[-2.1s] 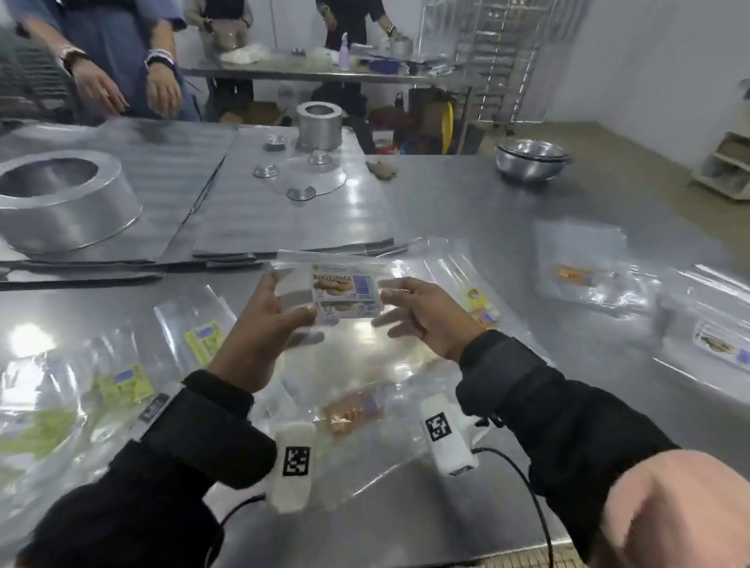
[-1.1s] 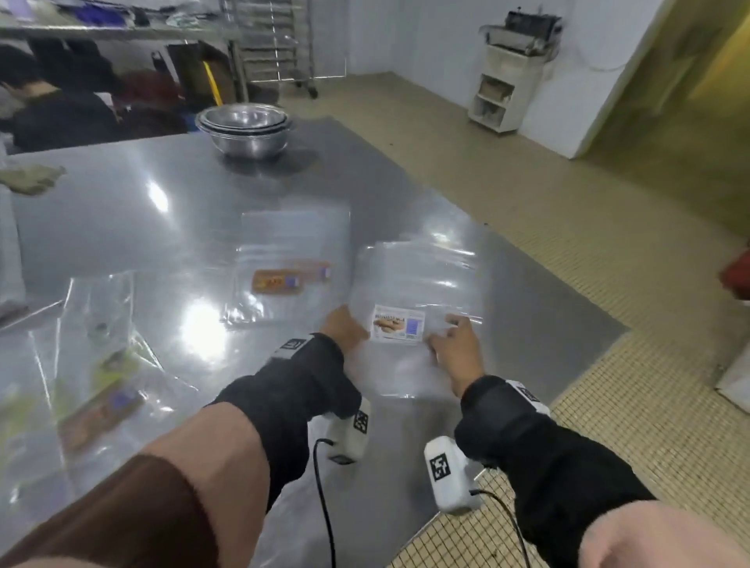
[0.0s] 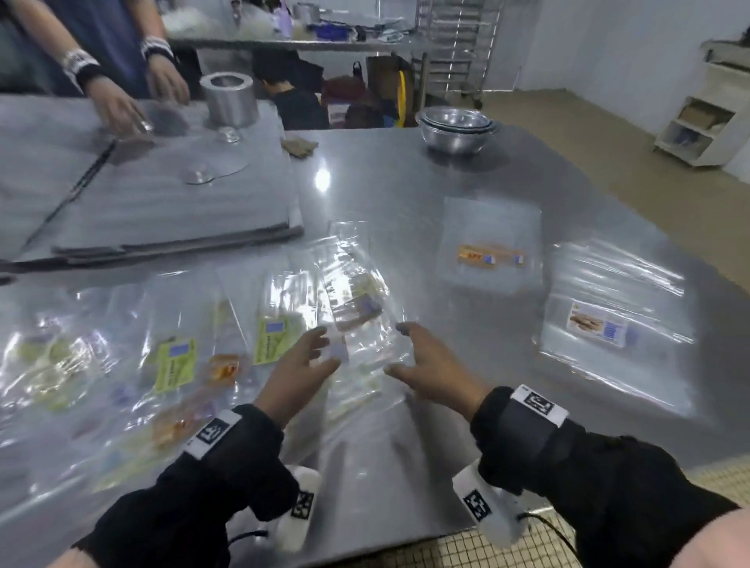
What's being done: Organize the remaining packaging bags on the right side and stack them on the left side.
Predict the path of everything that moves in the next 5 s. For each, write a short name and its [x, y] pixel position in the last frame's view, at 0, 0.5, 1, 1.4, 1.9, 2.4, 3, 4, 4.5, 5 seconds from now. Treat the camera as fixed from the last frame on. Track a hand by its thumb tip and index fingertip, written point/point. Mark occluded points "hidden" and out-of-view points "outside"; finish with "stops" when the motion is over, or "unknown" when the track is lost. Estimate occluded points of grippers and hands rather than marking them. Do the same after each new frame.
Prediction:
clear bags with green labels: [279, 337] [279, 337] [281, 328] [283, 318] [267, 323] [173, 348] [119, 336] [40, 354] [63, 333] outside
clear bag with yellow cartoon label: hidden hidden hidden [251, 308] [223, 326] [100, 378] [78, 353] outside outside outside
left hand: [343, 358]/[329, 326] [248, 361]/[235, 341] [243, 356]/[246, 353] [247, 338]/[253, 345] [218, 336]/[214, 326] [99, 392]/[86, 371] [68, 377]/[78, 351] outside outside outside
right hand: [382, 362]/[393, 321] [278, 353]/[325, 313] [294, 340]/[301, 332] [292, 333]/[287, 315] [281, 333]/[279, 328] [196, 350]/[176, 335] [144, 338]/[130, 325] [62, 335]/[80, 332] [72, 311]/[79, 307] outside

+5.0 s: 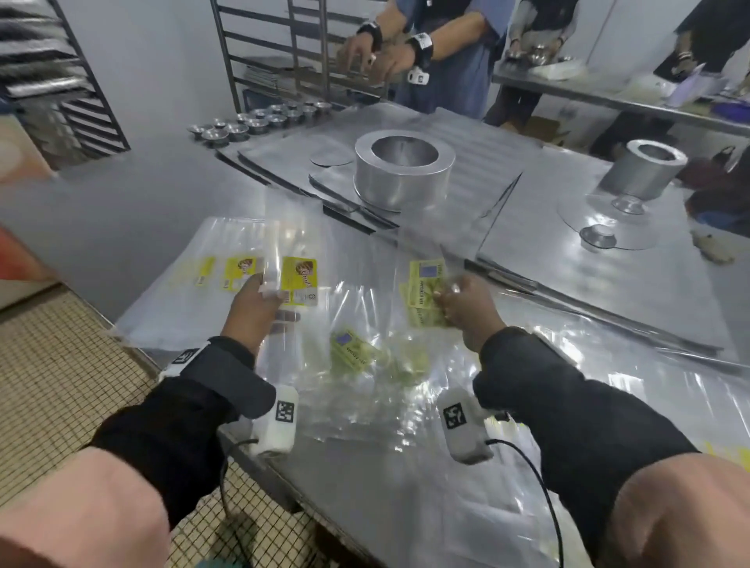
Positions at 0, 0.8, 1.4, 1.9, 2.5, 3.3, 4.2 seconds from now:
clear bags with green labels: [427, 295] [365, 339] [366, 348] [366, 348] [366, 348] hidden hidden
clear bag with yellow cartoon label: [298, 287] [236, 278] [239, 283] [239, 283] [239, 283] [239, 283] hidden
clear bag with green label: [490, 356] [490, 356] [490, 356] [490, 356] [538, 367] [474, 324] [367, 332]
clear bag with yellow cartoon label: [516, 401] [516, 401] [516, 401] [516, 401] [545, 422] [393, 327] [234, 281]
left hand: [282, 291]/[273, 273] [227, 284]/[201, 266] [436, 379]/[427, 353] [503, 444]/[477, 426] [536, 447]/[503, 432] [369, 365]/[379, 331] [204, 297]/[194, 277]
right hand: [432, 295]/[440, 280] [379, 330]/[397, 312] [523, 410]/[535, 380] [519, 388]/[529, 374] [569, 400]/[569, 400] [512, 365]/[503, 349] [372, 352]/[382, 341]

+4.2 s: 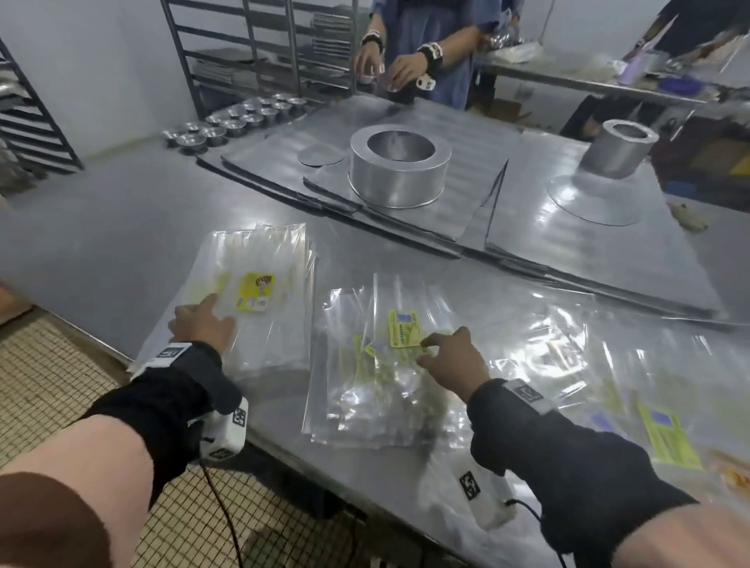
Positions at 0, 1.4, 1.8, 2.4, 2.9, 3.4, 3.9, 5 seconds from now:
clear bag with white bread label: hidden [618, 445] [633, 442] [613, 357] [591, 423] [581, 422] [576, 425] hidden
clear bag with green label: hidden hidden hidden hidden [679, 423] [676, 374] [520, 354] [401, 358]
left hand: [229, 318]/[214, 298] [601, 448]/[541, 412] [590, 443]/[535, 397] [568, 337]/[556, 291] [543, 409]/[557, 383] [552, 414]/[516, 376] [511, 371]/[480, 316] [552, 390]/[522, 367]
right hand: [418, 355]/[422, 342] [632, 456]/[620, 416] [626, 458]/[616, 413] [624, 453]/[640, 399] [658, 449]/[689, 407] [687, 379]/[669, 344] [556, 380]/[568, 327] [588, 441]/[572, 406]

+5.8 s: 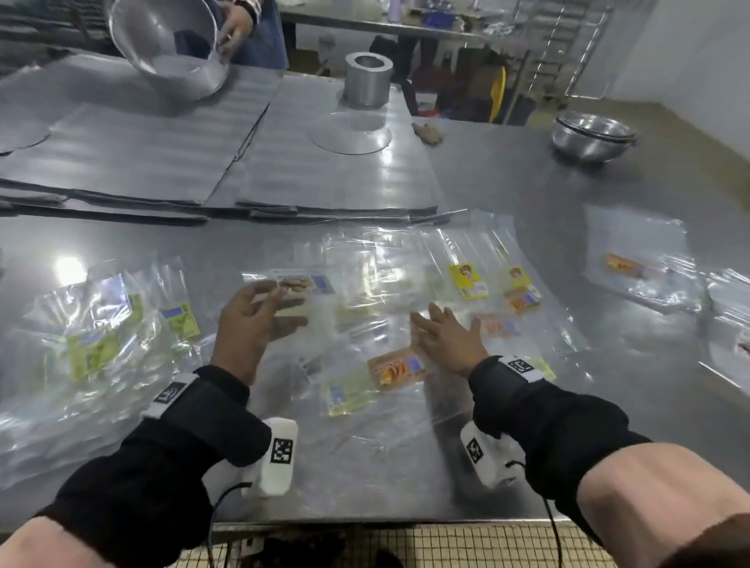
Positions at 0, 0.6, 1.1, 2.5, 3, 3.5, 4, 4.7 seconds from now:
clear bag with white bread label: [302, 299] [335, 336] [334, 293] [412, 323] [448, 268] [534, 235] [605, 237] [636, 250]
clear bag with orange label: hidden hidden [343, 309] [409, 342] [446, 289] [522, 254] [594, 256] [622, 267]
clear bag with orange label: [523, 300] [523, 300] [523, 300] [523, 300] [528, 318] [626, 260] [655, 263] hidden
left hand: [279, 291]/[284, 285] [303, 309]/[321, 319] [313, 319]/[315, 293] [385, 344]/[388, 315] [419, 287]/[422, 261] [498, 253]/[498, 227] [575, 256]/[571, 231] [614, 270]/[604, 247]
right hand: [414, 337]/[410, 313] [349, 318]/[346, 293] [439, 329]/[455, 303] [538, 300]/[547, 277] [538, 307]/[547, 305] [639, 251]/[626, 248] [648, 243]/[652, 243] [627, 216]/[629, 209]

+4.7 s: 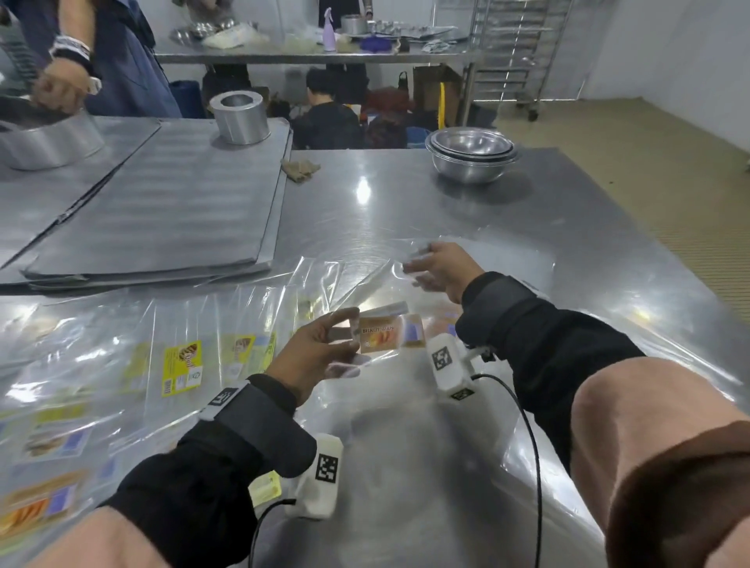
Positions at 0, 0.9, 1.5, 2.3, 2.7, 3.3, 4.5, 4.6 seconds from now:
clear bag with white bread label: [377, 319] [388, 279] [641, 334] [621, 439] [621, 439] hidden hidden hidden
clear bag with orange label: [391, 334] [462, 330] stops
clear bag with yellow cartoon label: [182, 368] [182, 368] [182, 368] [182, 368] [182, 368] [171, 375] outside outside
left hand: [360, 344]/[363, 311] [365, 270]/[357, 245] [579, 325]/[586, 278] [469, 404]/[459, 356] [251, 434]/[247, 385] [72, 475]/[85, 447] outside outside
right hand: [401, 267]/[406, 259] [475, 266]/[479, 277] [680, 344]/[720, 295] [512, 411]/[543, 373] [287, 437]/[315, 378] [153, 446]/[181, 404] [13, 519]/[34, 468] [19, 505]/[54, 455]

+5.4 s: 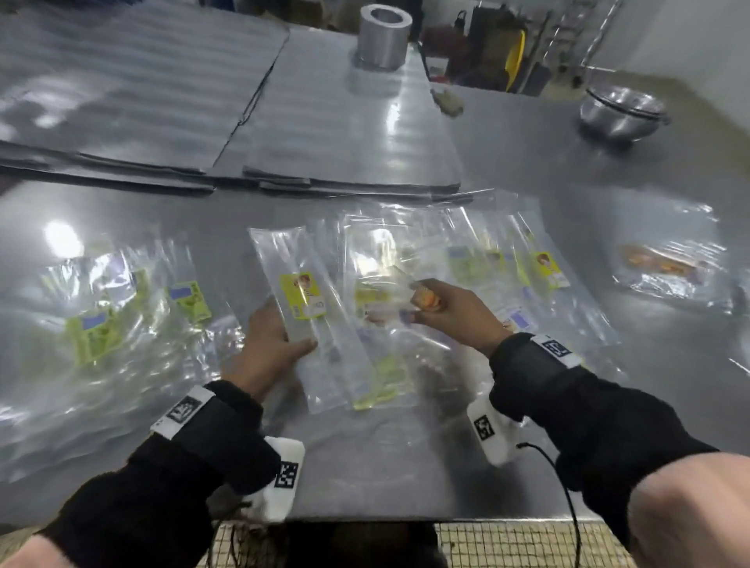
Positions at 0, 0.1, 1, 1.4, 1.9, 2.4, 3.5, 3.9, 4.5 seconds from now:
clear bag with orange label: [422, 300] [425, 294] [387, 324] hidden hidden hidden hidden hidden hidden
clear bag with white bread label: hidden hidden hidden [419, 321] [419, 335] [427, 329] [428, 312] [453, 280] [632, 248]
left hand: [333, 344]/[306, 300] [326, 305]/[294, 278] [352, 335]/[365, 314] [420, 299]/[415, 323] [386, 324]/[383, 329] [381, 331]/[382, 336] [397, 324]/[402, 295] [419, 288]/[422, 251] [570, 244]/[568, 216]
right hand: [406, 315]/[407, 290] [406, 309]/[408, 282] [468, 309]/[462, 292] [416, 290]/[404, 287] [484, 327]/[481, 297] [509, 281]/[516, 276] [474, 286]/[481, 286] [489, 276]/[498, 278] [680, 249]/[682, 236]

